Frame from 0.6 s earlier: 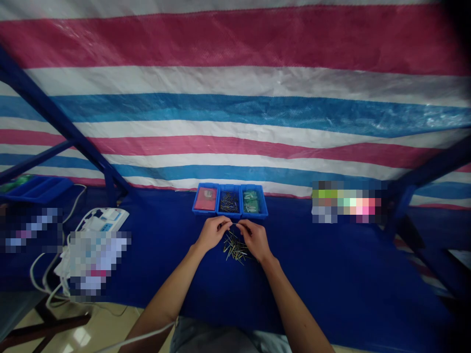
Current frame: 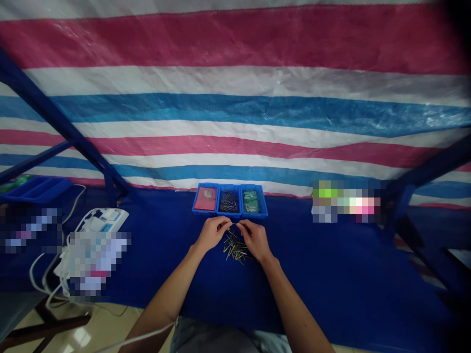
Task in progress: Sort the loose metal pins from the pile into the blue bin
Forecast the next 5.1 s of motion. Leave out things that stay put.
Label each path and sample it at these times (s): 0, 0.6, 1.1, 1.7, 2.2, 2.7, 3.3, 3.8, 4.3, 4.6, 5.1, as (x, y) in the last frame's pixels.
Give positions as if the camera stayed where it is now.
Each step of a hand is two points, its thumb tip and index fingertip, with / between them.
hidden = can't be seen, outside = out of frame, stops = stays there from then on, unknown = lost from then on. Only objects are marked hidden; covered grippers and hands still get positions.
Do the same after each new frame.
thin metal pin: (234, 225) (235, 224) (235, 224) (235, 224) (235, 224) (235, 223) (222, 210) hidden hidden hidden hidden
left hand: (232, 223)/(232, 226) (232, 223)/(232, 226) (232, 223)/(232, 226) (232, 223)/(232, 226) (232, 223)/(232, 227) (231, 222)/(232, 226) (219, 211)/(218, 212) (228, 219)/(228, 220) (229, 220)/(229, 222) (231, 222)/(232, 223) (235, 228)/(235, 228)
right hand: (239, 224)/(236, 225) (239, 224)/(237, 229) (239, 224)/(239, 232) (240, 224)/(241, 234) (240, 223)/(238, 230) (240, 223)/(236, 224) (241, 223)/(238, 223) (238, 229)/(232, 225) (237, 231)/(231, 231) (240, 226)/(236, 229) (239, 225)/(232, 224)

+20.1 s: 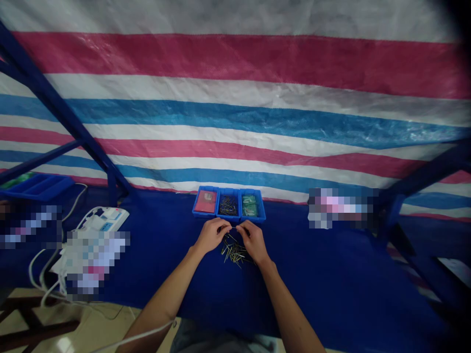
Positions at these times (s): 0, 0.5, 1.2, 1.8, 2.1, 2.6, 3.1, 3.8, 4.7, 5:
thin metal pin: hidden hidden (226, 235) (234, 226) stops
left hand: (231, 227)/(232, 229) (226, 221)/(227, 223) (222, 217)/(222, 216) (232, 228)/(233, 223) (232, 228)/(234, 228) stops
right hand: (238, 225)/(238, 233) (240, 226)/(237, 228) (230, 236)/(231, 236) (238, 228)/(234, 226) stops

